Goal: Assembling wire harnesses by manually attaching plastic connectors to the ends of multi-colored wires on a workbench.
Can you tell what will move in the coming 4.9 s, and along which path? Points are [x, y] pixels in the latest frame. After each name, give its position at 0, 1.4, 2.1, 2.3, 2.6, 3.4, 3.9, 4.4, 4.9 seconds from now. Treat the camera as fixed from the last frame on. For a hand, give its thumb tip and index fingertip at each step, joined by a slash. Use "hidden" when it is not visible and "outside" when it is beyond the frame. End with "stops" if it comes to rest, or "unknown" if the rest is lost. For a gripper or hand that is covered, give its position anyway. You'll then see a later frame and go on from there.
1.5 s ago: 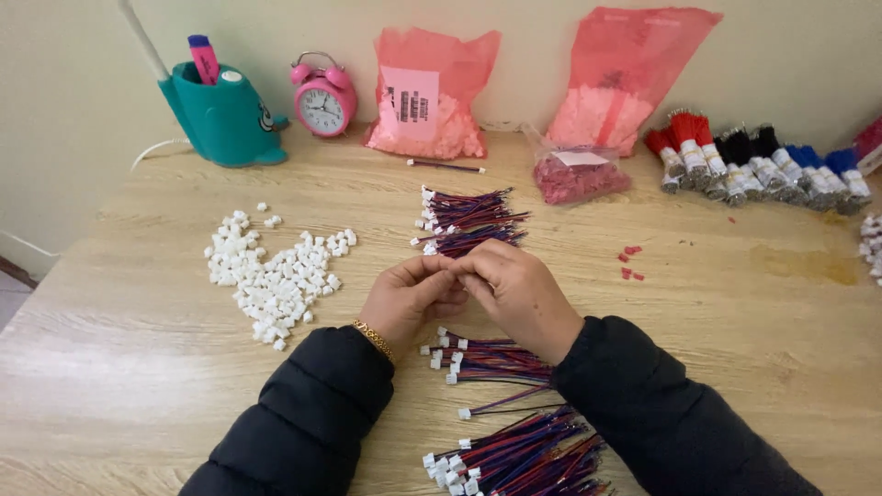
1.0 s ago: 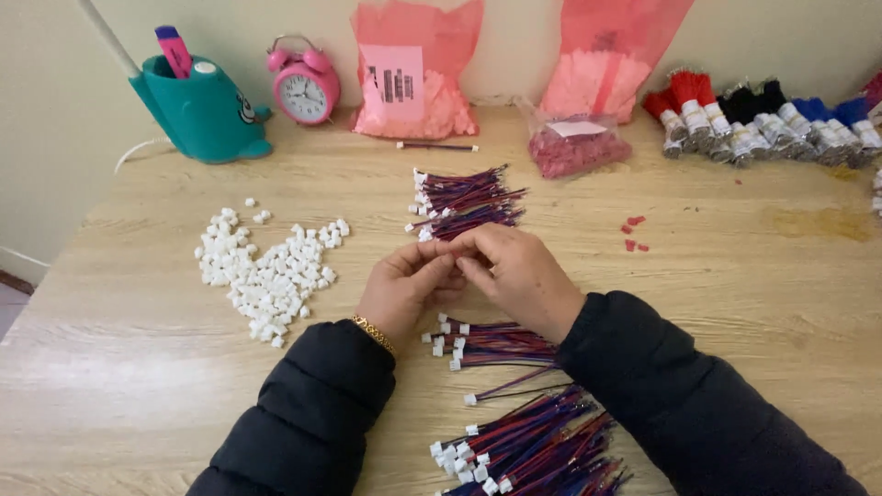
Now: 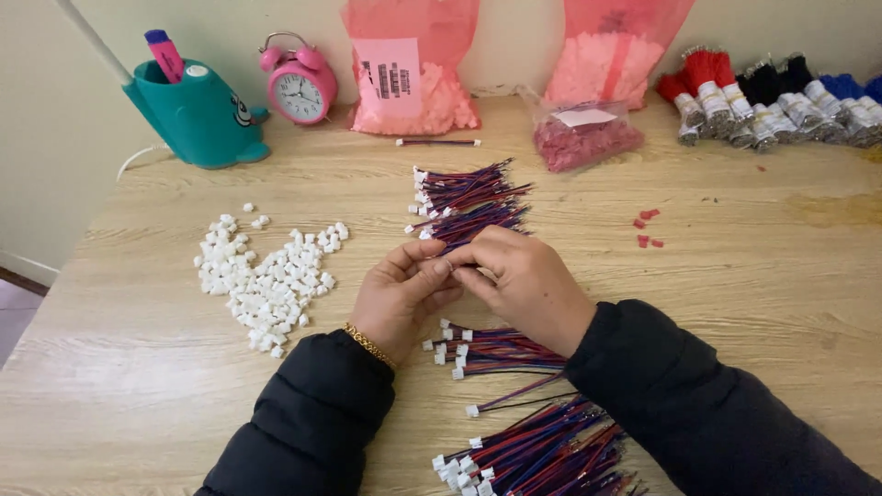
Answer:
wire harness with white connector: hidden hidden hidden hidden hidden [486, 334] [481, 289] [504, 283] [506, 285]
left hand: [442, 267]/[440, 251] [446, 272]/[443, 250] [447, 272]/[443, 249] [447, 272]/[442, 247] [454, 276]/[451, 252] [443, 255]/[428, 233] [459, 269]/[468, 256] [453, 280]/[457, 266] [453, 282]/[459, 267]
right hand: [457, 269]/[446, 265] [457, 276]/[453, 265] [455, 278]/[451, 267] [458, 270]/[452, 266] [453, 276]/[450, 273] [476, 343]/[487, 323] [480, 291]/[479, 298] [644, 229]/[644, 228] [647, 245]/[663, 245]

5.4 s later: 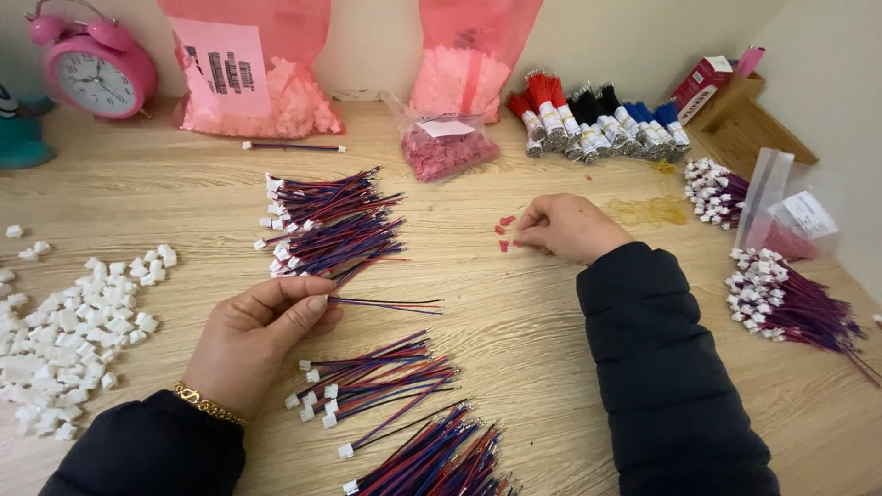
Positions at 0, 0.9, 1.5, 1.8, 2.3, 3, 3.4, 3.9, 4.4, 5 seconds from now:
wire harness with white connector: [378, 303] [377, 292] [348, 283] [342, 281] [341, 282] [340, 290] [342, 297] [342, 290] [342, 301] [339, 289]
small red plastic clip: [517, 242] [340, 263] [311, 286] [308, 290] [307, 290] [317, 292] [321, 301] [321, 292] [322, 305] [318, 293]
left hand: [319, 306]/[325, 288] [317, 287]/[324, 273] [312, 283]/[307, 264] [316, 284]/[308, 262] [315, 289]/[308, 262] [316, 293]/[306, 261] [320, 301]/[309, 263] [317, 292]/[304, 249] [323, 301]/[308, 253] [313, 288]/[296, 245]
right hand: [522, 239]/[522, 237] [351, 260]/[343, 255] [315, 289]/[300, 270] [311, 293]/[290, 269] [309, 293]/[297, 271] [321, 290]/[314, 262] [320, 294]/[314, 292] [323, 284]/[312, 285] [324, 297]/[313, 299] [320, 287]/[309, 285]

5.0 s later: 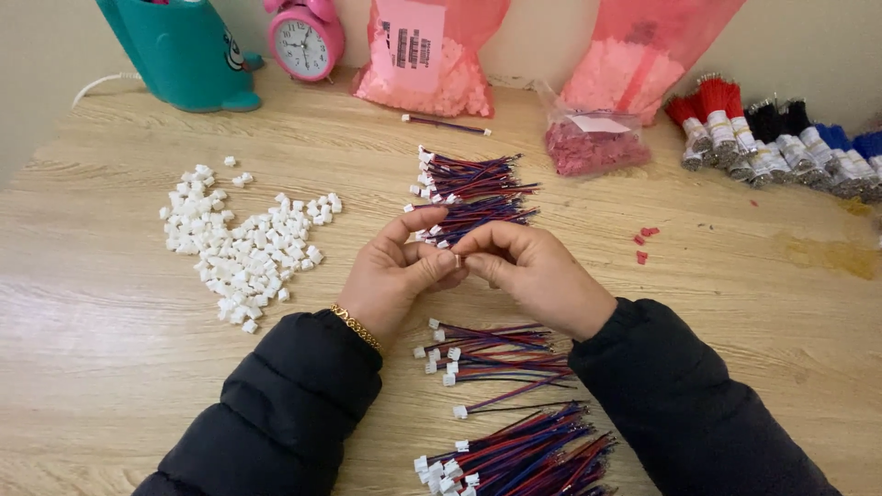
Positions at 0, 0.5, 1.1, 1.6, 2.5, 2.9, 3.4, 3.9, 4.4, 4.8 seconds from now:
wire harness with white connector: hidden [472, 332] [484, 275] [487, 270] [495, 272] [498, 263] [488, 256] [488, 250] [483, 253] [489, 257]
small red plastic clip: hidden hidden hidden hidden [637, 256] [634, 235] [505, 256] [461, 247] [457, 254] [458, 259]
left hand: [456, 255]/[445, 213] [439, 235]/[428, 215] [462, 271]/[468, 253] [440, 255]/[445, 247] [445, 261]/[449, 251] [442, 257]/[450, 248] [452, 252]/[458, 239] [448, 247]/[442, 226] [450, 252]/[445, 231] [450, 256]/[443, 231]
right hand: [463, 256]/[454, 251] [470, 325]/[479, 315] [489, 284]/[489, 282] [641, 251]/[656, 257] [640, 265]/[650, 259] [631, 232]/[640, 240] [508, 265]/[498, 244] [464, 254]/[458, 244] [460, 254]/[455, 250] [454, 258]/[449, 256]

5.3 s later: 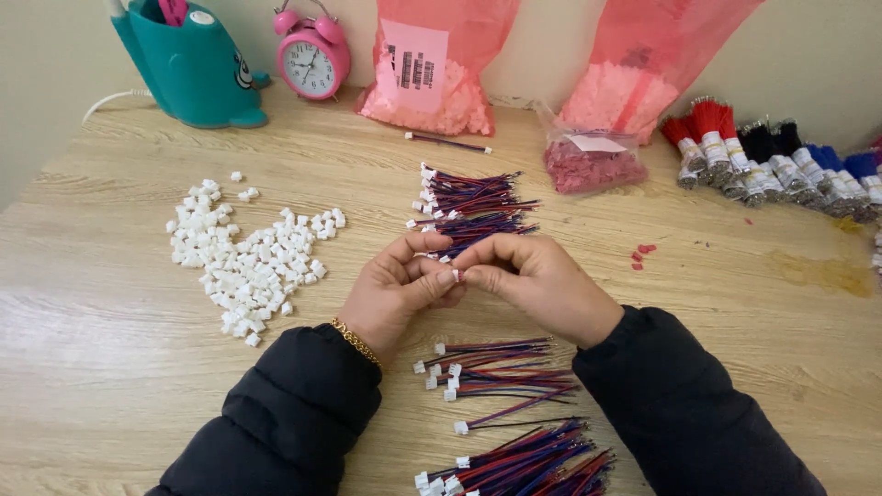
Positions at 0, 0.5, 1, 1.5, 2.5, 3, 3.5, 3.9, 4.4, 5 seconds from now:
wire harness with white connector: hidden hidden [470, 353] [469, 350] [503, 283] [500, 285] [498, 283] [483, 284] [486, 274] [489, 277]
small red plastic clip: hidden hidden hidden hidden [637, 256] [634, 252] [486, 267] [468, 272] [473, 267] [466, 279]
left hand: [453, 272]/[445, 242] [460, 277]/[458, 250] [453, 259]/[440, 236] [455, 260]/[456, 250] [450, 279]/[458, 264] [452, 282]/[459, 263] [457, 274]/[465, 259] [454, 272]/[461, 257] [453, 268]/[459, 248] [455, 274]/[454, 244]
right hand: [463, 271]/[455, 266] [457, 282]/[460, 275] [455, 358]/[470, 346] [462, 346]/[472, 342] [639, 266]/[642, 261] [641, 250]/[645, 251] [496, 273]/[484, 255] [475, 275]/[465, 261] [475, 276]/[468, 257] [466, 282]/[461, 276]

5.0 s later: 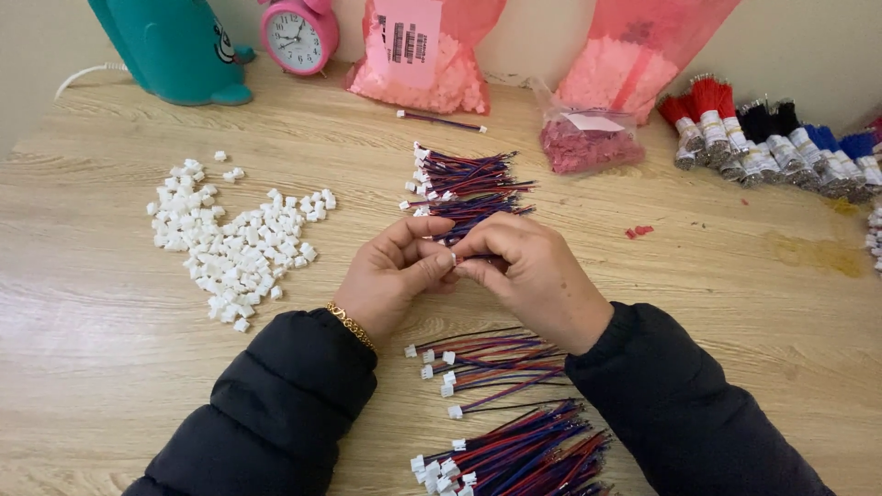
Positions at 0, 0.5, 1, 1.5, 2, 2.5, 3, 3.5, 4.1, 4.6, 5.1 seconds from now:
wire harness with white connector: [482, 258] [487, 264] [480, 268] [486, 278] [485, 274] [486, 282] [478, 251] hidden hidden hidden hidden
wire harness with white connector: hidden hidden hidden hidden hidden hidden [459, 336] [457, 316] [498, 270] stops
small red plastic clip: [459, 259] [459, 265] [463, 267] [471, 277] [470, 273] [472, 281] hidden hidden hidden hidden hidden
small red plastic clip: hidden hidden hidden hidden hidden hidden hidden hidden hidden [625, 233] [600, 198]
left hand: [448, 255]/[447, 225] [451, 263]/[451, 229] [454, 268]/[453, 225] [466, 278]/[466, 231] [461, 274]/[459, 215] [469, 284]/[467, 220] [443, 245]/[432, 213] [437, 233]/[439, 216] [445, 256]/[452, 242] stops
right hand: [459, 262]/[454, 257] [458, 268]/[456, 260] [463, 263]/[452, 259] [465, 271]/[462, 268] [464, 261]/[460, 265] [462, 265]/[460, 269] [468, 322]/[472, 304] [468, 311]/[477, 311] [607, 218]/[607, 212] [631, 231]/[631, 230] [598, 207]/[600, 199]

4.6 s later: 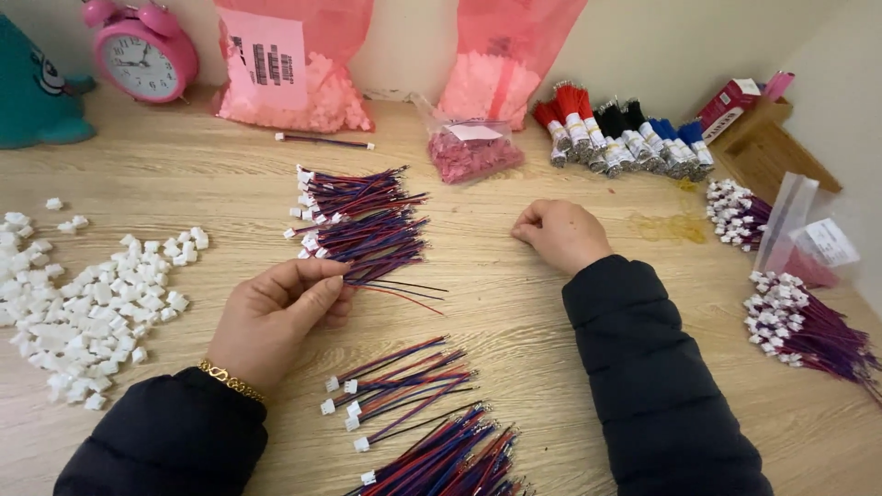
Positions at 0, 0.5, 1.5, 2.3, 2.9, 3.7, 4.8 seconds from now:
wire harness with white connector: [394, 289] [395, 289] [371, 282] [380, 270] [375, 284] stops
small red plastic clip: [514, 233] [481, 205] [369, 267] [357, 271] [349, 287] stops
right hand: [518, 231]/[519, 229] [480, 213]/[482, 205] [371, 273]/[366, 258] [360, 281]/[355, 264] [354, 292]/[344, 284] [344, 297]/[341, 282] [353, 284]/[342, 272]

